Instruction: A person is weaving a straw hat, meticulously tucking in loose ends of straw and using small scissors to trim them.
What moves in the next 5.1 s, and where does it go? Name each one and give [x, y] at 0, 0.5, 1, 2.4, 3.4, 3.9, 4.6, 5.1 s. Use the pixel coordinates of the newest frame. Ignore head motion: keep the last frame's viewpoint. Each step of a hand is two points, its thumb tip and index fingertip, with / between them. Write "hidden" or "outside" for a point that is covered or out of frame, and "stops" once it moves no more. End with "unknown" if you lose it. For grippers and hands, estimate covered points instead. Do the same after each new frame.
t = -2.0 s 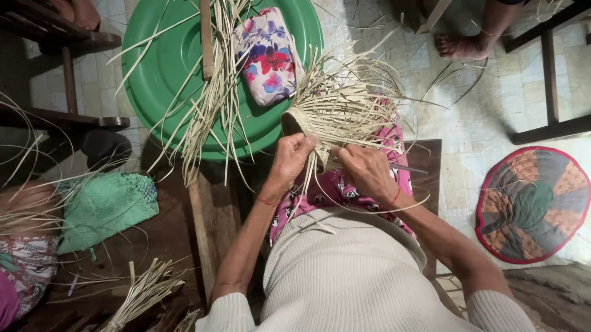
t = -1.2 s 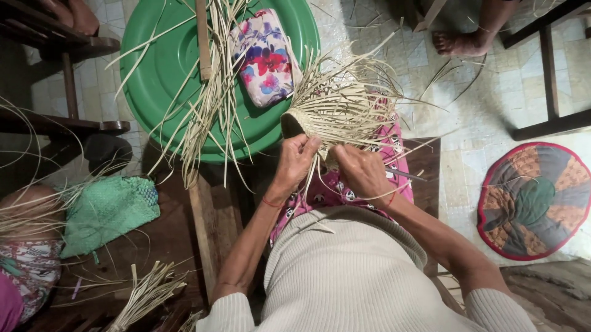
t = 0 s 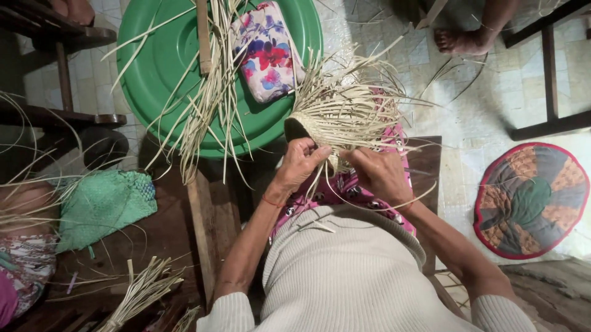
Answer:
partly woven straw hat: [334, 123] [335, 123] [337, 124] [345, 146] [343, 149] [342, 151] stops
left hand: [333, 149]/[328, 151] [327, 155]/[323, 156] [328, 161]/[335, 153] [336, 180]/[338, 178] [341, 183]/[340, 182] stops
right hand: [357, 163]/[348, 161] [353, 163]/[350, 157] [356, 167]/[355, 159] [362, 184]/[362, 182] [364, 196]/[359, 185] [363, 194]/[358, 188] [370, 196]/[359, 188] [374, 197]/[364, 186]

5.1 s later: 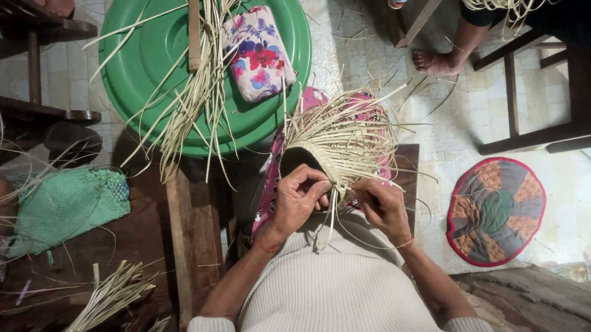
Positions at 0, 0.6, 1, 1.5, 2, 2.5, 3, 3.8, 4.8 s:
left hand: [330, 181]/[329, 181] [332, 181]/[332, 180] [331, 179]/[330, 179] [329, 183]/[327, 180] [337, 184]/[327, 193] [340, 191]/[330, 195] [323, 183]/[311, 195] [338, 190]/[326, 203] [321, 165]/[313, 181]
right hand: [358, 194]/[349, 183] [358, 194]/[348, 187] [358, 197]/[349, 187] [353, 192]/[341, 188] [348, 200]/[337, 195] [352, 203]/[343, 198] [353, 204]/[341, 190] [359, 204]/[344, 193] [407, 198]/[395, 178]

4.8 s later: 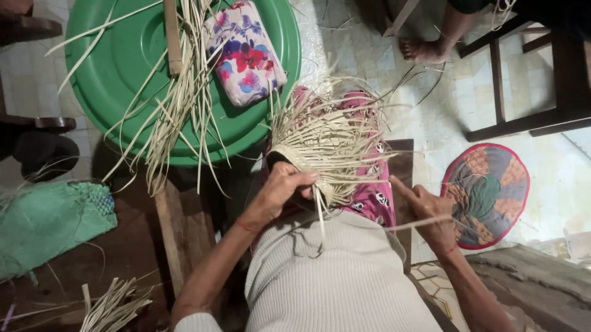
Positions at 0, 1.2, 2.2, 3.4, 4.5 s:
partly woven straw hat: [323, 150] [312, 152] [308, 156] [308, 152] [309, 150]
left hand: [320, 175]/[313, 191] [299, 180]/[299, 196] [277, 226]/[274, 242] [296, 181]/[296, 183] [287, 174]/[285, 181]
right hand: [406, 199]/[395, 180] [338, 166]/[320, 153] [334, 166]/[319, 152] [320, 171]/[315, 151] [337, 167]/[325, 148]

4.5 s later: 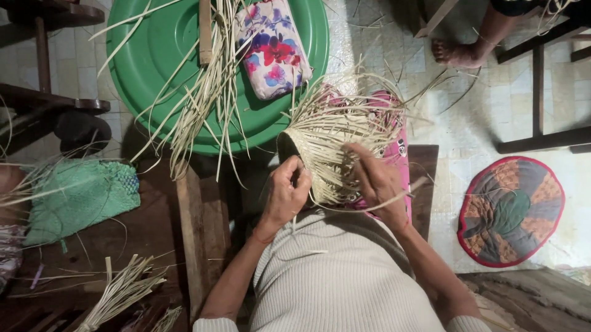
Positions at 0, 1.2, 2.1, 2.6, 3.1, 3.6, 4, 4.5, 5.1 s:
small slim metal scissors: hidden [414, 218] [406, 208] [403, 204] [414, 211] [415, 215] [419, 220] [400, 217] [402, 216]
left hand: [306, 170]/[304, 176] [323, 177]/[322, 188] [327, 177]/[319, 191] [338, 178]/[332, 185] [322, 172]/[322, 179] [324, 166]/[324, 184] [328, 168]/[327, 186] [317, 167]/[316, 183] [339, 177]/[333, 188]
right hand: [358, 167]/[347, 147] [354, 198]/[340, 188] [352, 196]/[338, 186] [350, 195]/[342, 190] [356, 195]/[341, 176] [363, 202]/[343, 183] [365, 206]/[343, 183] [347, 199]/[338, 188] [347, 207]/[342, 188]

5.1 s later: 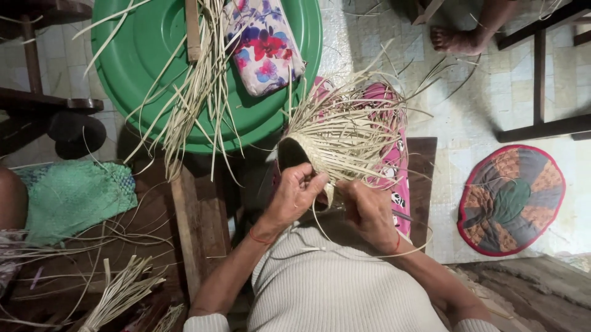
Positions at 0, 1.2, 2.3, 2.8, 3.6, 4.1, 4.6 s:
partly woven straw hat: [333, 145] [345, 147] stops
small slim metal scissors: [398, 214] [420, 212] [417, 213] hidden hidden [419, 211] [418, 214]
left hand: [332, 175]/[327, 187] [333, 189]/[326, 193] [321, 243]/[320, 240] [331, 181]/[329, 176] [335, 181]/[331, 176] [341, 178]/[325, 168] [341, 185]/[335, 184]
right hand: [343, 205]/[336, 186] [363, 190]/[353, 191] [361, 189]/[351, 181] [361, 189]/[355, 182] [360, 190]/[354, 184] [365, 196]/[355, 195] [362, 199]/[348, 196]

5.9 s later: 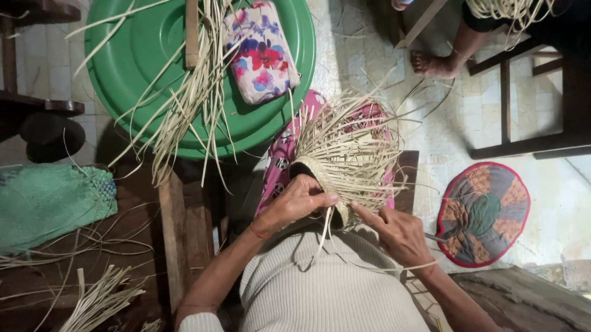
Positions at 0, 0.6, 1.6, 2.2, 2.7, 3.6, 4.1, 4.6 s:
partly woven straw hat: [342, 164] [328, 158] [331, 158] [326, 155] [325, 157] stops
small slim metal scissors: [431, 237] hidden [420, 219] [402, 208] [400, 211] [401, 221] [405, 221] [413, 225]
left hand: [337, 197]/[333, 201] [312, 172]/[308, 180] [324, 184]/[317, 182] [322, 180]/[322, 174] [309, 175]/[310, 187] [307, 178]/[308, 194] [311, 176]/[308, 192] [313, 181]/[312, 196]
right hand: [381, 220]/[357, 204] [484, 213]/[491, 172] [360, 203]/[338, 189] [349, 202]/[329, 186] [347, 204]/[327, 187] [344, 209]/[326, 189] [346, 210]/[324, 187] [359, 209]/[331, 189]

